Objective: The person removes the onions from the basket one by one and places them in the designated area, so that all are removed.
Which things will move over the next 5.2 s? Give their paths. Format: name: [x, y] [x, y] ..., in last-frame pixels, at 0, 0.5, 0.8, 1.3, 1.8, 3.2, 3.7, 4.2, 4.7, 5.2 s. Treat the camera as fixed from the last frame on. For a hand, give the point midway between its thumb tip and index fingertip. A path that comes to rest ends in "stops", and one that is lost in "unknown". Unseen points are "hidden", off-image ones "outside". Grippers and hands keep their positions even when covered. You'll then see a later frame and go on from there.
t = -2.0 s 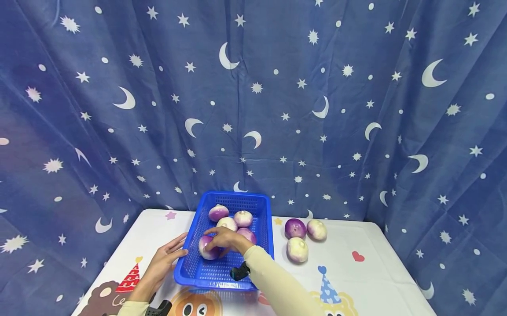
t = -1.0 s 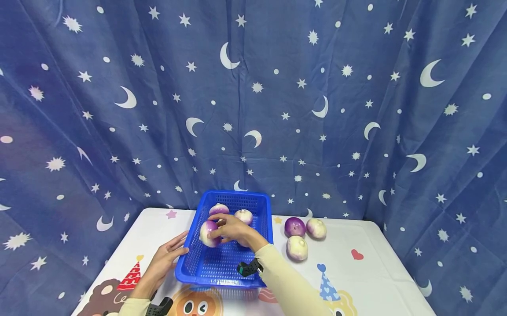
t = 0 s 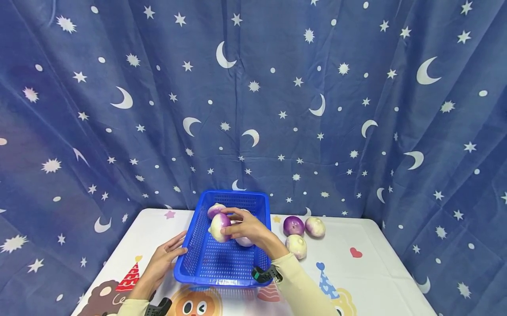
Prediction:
purple and white onion: [220, 227] [231, 225] [240, 224] [252, 223] [266, 223] [315, 231] [320, 237] [319, 242] stops
right hand: [220, 222] [232, 219] [241, 219] [255, 219] [271, 220] [318, 227] [323, 233] [319, 237] stops

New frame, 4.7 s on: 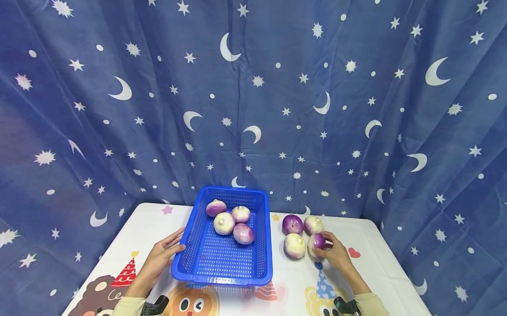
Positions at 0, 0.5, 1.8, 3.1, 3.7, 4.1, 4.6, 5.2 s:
right hand: [316, 241] [317, 240] [290, 223] [245, 215] [237, 217] [236, 219] [237, 224] [235, 230]

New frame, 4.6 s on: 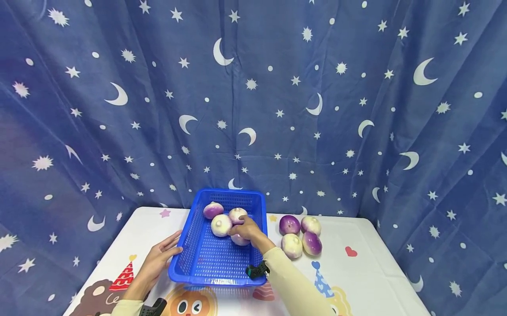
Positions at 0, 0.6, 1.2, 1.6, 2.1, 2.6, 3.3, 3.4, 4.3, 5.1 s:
pale purple onion: [240, 235] [238, 236] [233, 230] [232, 228] [235, 227] [241, 226] [262, 222] [264, 222] [294, 223] [318, 221]
right hand: [234, 226] [232, 231] [227, 225] [226, 222] [229, 220] [237, 219] [262, 216] [265, 216] [296, 218] [321, 217]

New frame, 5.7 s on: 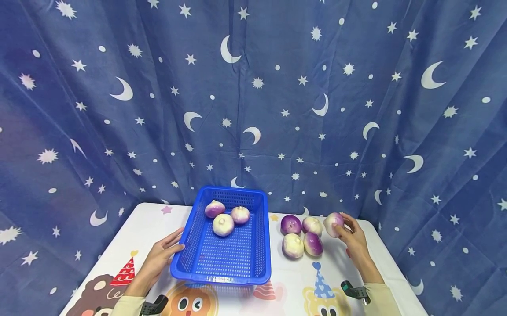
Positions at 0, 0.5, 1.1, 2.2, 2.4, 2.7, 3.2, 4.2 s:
right hand: [337, 219] [340, 222] [335, 224] [339, 218] [338, 217] [333, 215] [319, 214] [284, 213]

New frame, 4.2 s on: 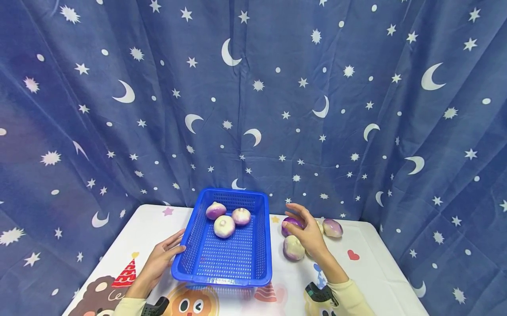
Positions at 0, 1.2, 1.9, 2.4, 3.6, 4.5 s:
mostly white onion: [224, 226] [224, 226] [224, 226] [224, 226] [222, 227] [213, 224]
right hand: [285, 214] [238, 215] [227, 216] [225, 218] [218, 226] [212, 224]

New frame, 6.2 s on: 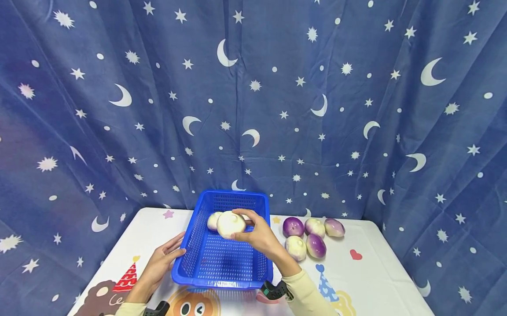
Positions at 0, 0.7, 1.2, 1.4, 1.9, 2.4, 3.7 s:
mostly white onion: [231, 225] [254, 226] [274, 228] [282, 230] [297, 233] [316, 230] [339, 240]
right hand: [231, 224] [254, 225] [275, 228] [283, 230] [299, 232] [318, 229] [340, 239]

